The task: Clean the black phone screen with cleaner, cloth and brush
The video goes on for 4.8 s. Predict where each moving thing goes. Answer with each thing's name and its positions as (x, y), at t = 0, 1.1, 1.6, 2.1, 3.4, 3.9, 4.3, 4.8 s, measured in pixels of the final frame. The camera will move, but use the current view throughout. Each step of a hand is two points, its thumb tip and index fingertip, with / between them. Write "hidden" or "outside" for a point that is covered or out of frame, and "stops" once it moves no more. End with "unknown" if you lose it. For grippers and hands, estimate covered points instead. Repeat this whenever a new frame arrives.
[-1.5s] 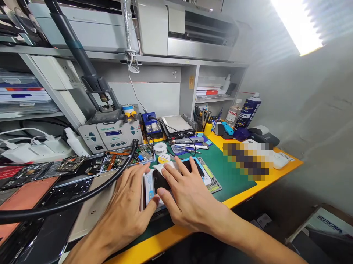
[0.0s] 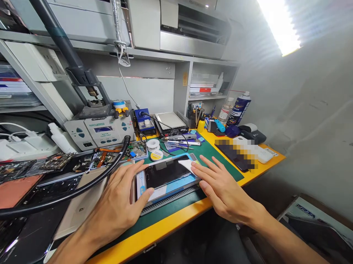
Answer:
white cleaning cloth: (188, 166) (176, 172) (190, 164) (188, 164) (184, 163) (180, 156) (181, 164) (182, 164)
right hand: (202, 182)/(189, 168) (184, 195)/(175, 176) (200, 177)/(190, 165) (198, 180)/(188, 169) (190, 188)/(183, 167) (181, 169)/(177, 155) (188, 187)/(182, 169) (186, 190)/(182, 168)

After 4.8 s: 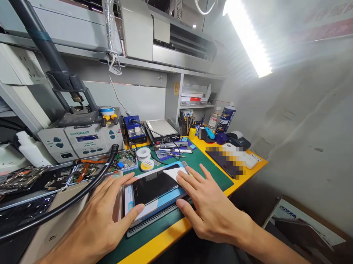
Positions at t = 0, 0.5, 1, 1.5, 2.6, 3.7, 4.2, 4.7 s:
white cleaning cloth: (174, 174) (171, 165) (176, 177) (167, 180) (174, 176) (166, 181) (170, 169) (157, 176)
right hand: (178, 202)/(174, 178) (172, 180)/(168, 167) (188, 199)/(178, 180) (168, 214)/(165, 185) (180, 198)/(173, 182) (172, 211)/(166, 186) (168, 189)/(164, 173) (156, 204)/(156, 181)

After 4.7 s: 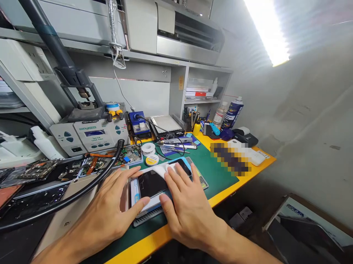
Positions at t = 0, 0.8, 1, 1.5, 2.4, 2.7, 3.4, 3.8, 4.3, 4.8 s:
white cleaning cloth: (163, 170) (172, 170) (147, 189) (190, 166) (205, 178) (211, 181) (210, 182) (184, 156) (174, 167) (163, 175)
right hand: (162, 197)/(162, 175) (175, 195)/(171, 174) (151, 226)/(147, 196) (202, 177)/(192, 165) (214, 175)/(208, 164) (214, 171)/(207, 169) (217, 173)/(212, 176) (198, 172)/(185, 166) (177, 191)/(171, 168) (171, 200)/(161, 178)

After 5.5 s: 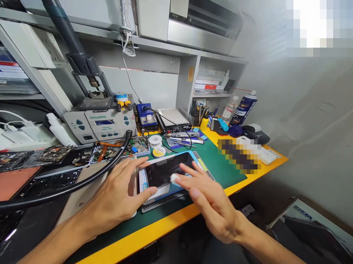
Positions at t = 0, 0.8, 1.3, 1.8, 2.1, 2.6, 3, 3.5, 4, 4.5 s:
white cleaning cloth: (174, 178) (184, 154) (150, 190) (160, 177) (183, 156) (176, 169) (183, 153) (186, 165) (175, 172) (169, 162)
left hand: (154, 187)/(148, 160) (138, 191)/(148, 162) (134, 191)/(147, 165) (137, 191)/(149, 166) (149, 192)/(148, 164) (153, 189)/(148, 164) stops
right hand: (194, 191)/(175, 179) (191, 177)/(181, 158) (166, 224)/(150, 194) (164, 214)/(157, 184) (191, 174)/(180, 159) (183, 194)/(174, 171) (190, 165)/(181, 154) (196, 186)/(184, 167) (188, 202)/(174, 175) (176, 189)/(168, 165)

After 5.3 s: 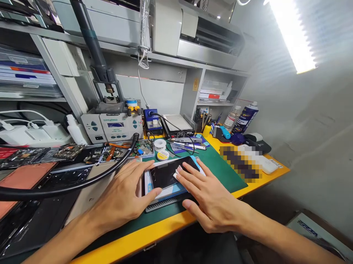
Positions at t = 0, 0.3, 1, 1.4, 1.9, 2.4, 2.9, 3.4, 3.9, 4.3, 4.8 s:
white cleaning cloth: (178, 173) (183, 162) (188, 170) (177, 175) (191, 163) (192, 157) (190, 158) (173, 176) (202, 214) (211, 225) (215, 234)
left hand: (158, 188)/(155, 165) (158, 187)/(154, 164) (158, 187)/(154, 164) (157, 188)/(154, 165) (158, 188)/(154, 164) (157, 188)/(154, 165) (157, 188)/(153, 165) (158, 188)/(154, 165) (151, 184)/(156, 163) (197, 232)/(188, 225) (221, 243)/(209, 240)
right hand: (185, 202)/(175, 175) (189, 182)/(181, 165) (193, 190)/(184, 171) (183, 197)/(174, 176) (196, 174)/(191, 163) (197, 173)/(186, 164) (195, 173)/(185, 164) (178, 201)/(163, 186) (212, 196)/(196, 190) (217, 211)/(201, 191) (231, 225)/(211, 195)

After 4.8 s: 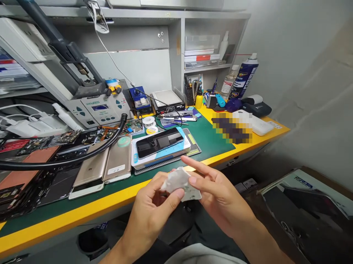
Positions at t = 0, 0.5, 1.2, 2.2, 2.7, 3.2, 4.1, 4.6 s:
white cleaning cloth: (180, 184) (176, 189) (175, 196) (173, 198) (167, 207) (176, 207) (175, 211) (179, 209)
left hand: (184, 190)/(181, 190) (176, 188)/(181, 189) (167, 192)/(173, 177) (174, 199)/(180, 203) (173, 202)/(175, 211) (173, 205)/(175, 217) (177, 206)/(172, 220) (178, 206)/(175, 223)
right hand: (190, 176)/(181, 156) (192, 180)/(187, 162) (182, 189)/(179, 195) (182, 193)/(175, 184) (182, 203)/(173, 197) (190, 187)/(188, 192) (191, 206)/(187, 180) (192, 224)/(193, 172)

